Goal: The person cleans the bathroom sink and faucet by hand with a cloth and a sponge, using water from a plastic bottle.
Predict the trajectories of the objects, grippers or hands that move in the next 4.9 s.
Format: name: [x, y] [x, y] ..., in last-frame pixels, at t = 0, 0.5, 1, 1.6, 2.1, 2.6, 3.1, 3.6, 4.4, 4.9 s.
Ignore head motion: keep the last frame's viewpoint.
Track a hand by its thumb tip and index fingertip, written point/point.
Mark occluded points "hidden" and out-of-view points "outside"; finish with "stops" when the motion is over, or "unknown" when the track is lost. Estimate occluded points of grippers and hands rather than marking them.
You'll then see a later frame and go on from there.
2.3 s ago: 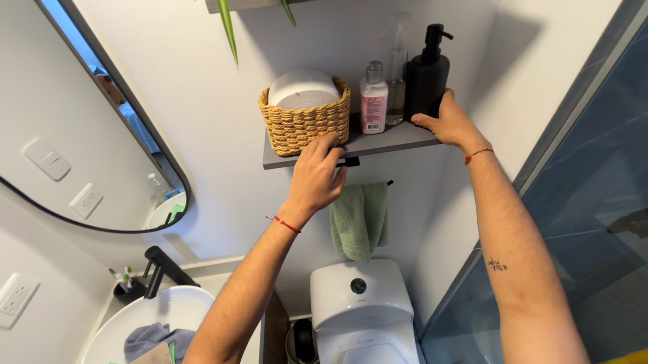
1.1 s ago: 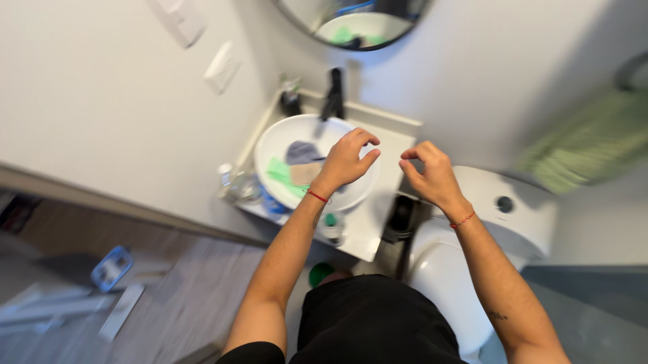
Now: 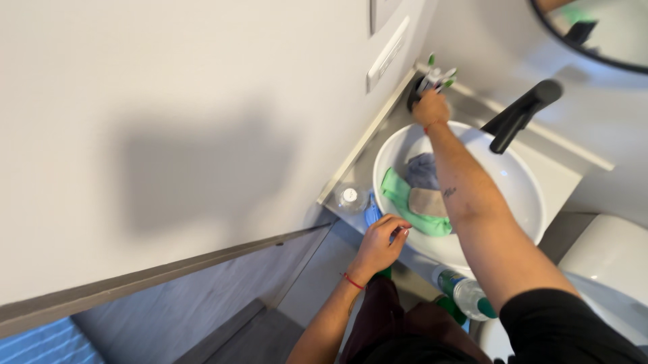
black toothbrush cup with toothbrushes and toothpaste: [423, 93] [436, 84] outside hidden hidden hidden hidden hidden hidden hidden
blue plastic pouch: [373, 210] [373, 210] [373, 210] [373, 210] [373, 210] [373, 210] [373, 210] [373, 210] [420, 275] outside
left hand: [406, 232]/[409, 226] [422, 214]/[424, 209] [612, 280]/[619, 207] outside outside outside outside [414, 266]/[410, 262] [421, 279]/[413, 280] outside
right hand: [412, 106]/[417, 99] [429, 99]/[432, 97] [623, 291]/outside outside unknown

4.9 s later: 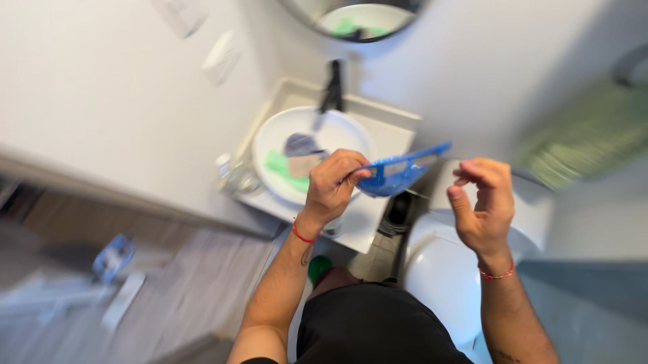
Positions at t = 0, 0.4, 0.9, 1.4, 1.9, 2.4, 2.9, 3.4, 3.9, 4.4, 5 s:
blue plastic pouch: [397, 173] [547, 233] outside [585, 249] [529, 202] [522, 172] [518, 177] stops
left hand: [369, 170]/[363, 167] [510, 216]/[501, 209] [613, 235]/[595, 225] [573, 231]/[556, 228] [493, 227]/[485, 210] [447, 217]/[446, 211] [451, 215]/[450, 207] [279, 177]/[268, 171] [262, 176]/[239, 165] [265, 175]/[257, 159] [258, 181]/[242, 167]
right hand: [450, 186]/[465, 167] [584, 245]/[580, 242] outside [587, 271]/[583, 264] [540, 215]/[544, 217] [538, 189]/[547, 188] [462, 214]/[466, 212] [341, 184]/[341, 182] [300, 172]/[303, 169] [289, 170]/[292, 167] [310, 180]/[306, 167]

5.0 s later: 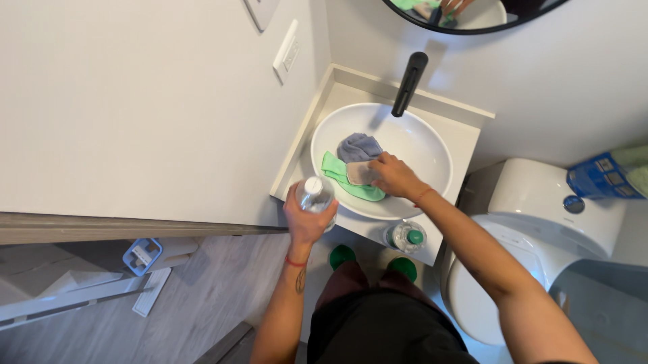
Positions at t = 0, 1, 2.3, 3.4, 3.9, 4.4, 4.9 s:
clear plastic bottle with white cap: [315, 197] [447, 199] [600, 231] [393, 181] [329, 172] [332, 171] [348, 180]
beige sponge: [361, 173] [614, 232] [567, 226] [469, 181] [392, 180] stops
light green cloth: [346, 180] [586, 212] [558, 198] stops
gray cloth: [360, 149] [547, 212] [615, 211] stops
left hand: [335, 200]/[314, 181] [461, 216]/[459, 174] [616, 249]/[603, 212] [416, 193]/[397, 161] [345, 181]/[330, 157] [354, 177]/[344, 154] [363, 192]/[355, 173]
right hand: [374, 184]/[369, 168] [598, 233]/[625, 223] [564, 235]/[590, 219] [478, 174]/[471, 166] [404, 152]/[408, 146] [354, 153]/[367, 145] [387, 168]/[378, 160]

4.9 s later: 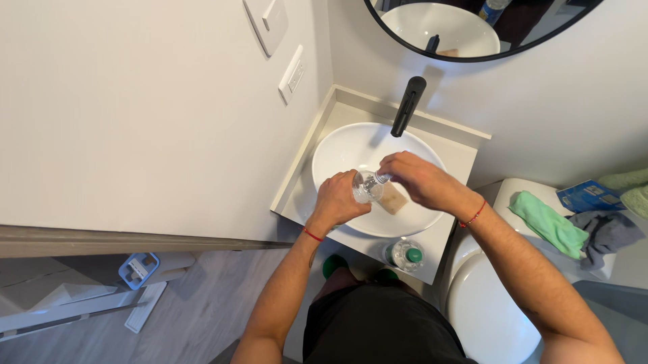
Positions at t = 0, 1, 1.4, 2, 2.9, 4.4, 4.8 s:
clear plastic bottle with white cap: [351, 193] [331, 205] [335, 199] stops
left hand: [366, 206]/[358, 186] [354, 207]/[355, 195] [358, 200]/[360, 190] [358, 195]/[362, 188] [358, 196]/[362, 190] stops
right hand: [392, 181]/[383, 173] [474, 178]/[476, 166] [466, 182]/[466, 168] stops

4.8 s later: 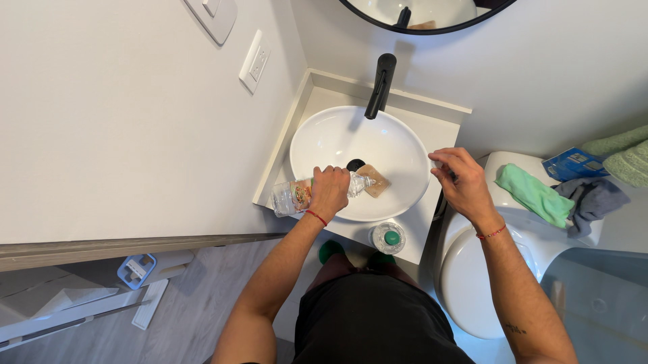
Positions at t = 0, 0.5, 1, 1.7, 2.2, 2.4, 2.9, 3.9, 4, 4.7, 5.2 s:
clear plastic bottle with white cap: [318, 192] [317, 193] [333, 188] [326, 192] [275, 185] [266, 181] [277, 184] stops
beige sponge: [373, 181] [373, 181] [373, 181] [373, 181] [373, 181] [373, 181] [369, 177] [369, 159] [368, 156] [369, 144] [365, 149]
left hand: [337, 190]/[341, 183] [337, 193]/[340, 183] [349, 196]/[343, 179] [343, 203]/[334, 181] [292, 181]/[273, 172] [283, 179]/[261, 169] [295, 185]/[266, 173] [351, 168]/[350, 164] [358, 167]/[355, 160] [353, 126]/[366, 128] [363, 136]/[364, 134]
right hand: [432, 170]/[429, 156] [429, 170]/[428, 156] [383, 176]/[377, 159] [350, 185]/[345, 172] [380, 153]/[380, 150] [390, 155]/[391, 155] [364, 187]/[378, 163] [373, 171]/[377, 161] [372, 168]/[375, 158] [387, 85]/[393, 78] [388, 126]/[391, 124]

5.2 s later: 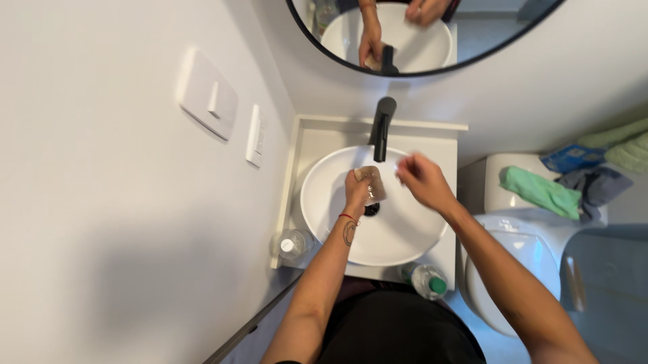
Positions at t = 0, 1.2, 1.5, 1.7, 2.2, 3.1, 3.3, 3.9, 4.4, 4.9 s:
clear plastic bottle with green cap: [426, 280] [415, 208] [405, 212] [405, 212] [398, 206] [375, 217] [370, 225] [357, 244] stops
beige sponge: [371, 184] [376, 202] stops
left hand: [366, 172]/[366, 169] [424, 241]/[419, 192] [418, 225]/[407, 191] [419, 238]/[415, 202] [405, 221]/[396, 188] [390, 225]/[375, 197] [384, 237]/[366, 218] [373, 248]/[362, 242] [371, 246]/[361, 240] [367, 243]/[360, 238]
right hand: [400, 171]/[402, 167] [426, 191]/[446, 199] [412, 205]/[428, 204] [411, 209]/[427, 201] [422, 215]/[423, 202] [461, 188]/[460, 176] [456, 192]/[456, 182] [437, 207]/[435, 193] [441, 209]/[435, 198] [435, 210]/[435, 194]

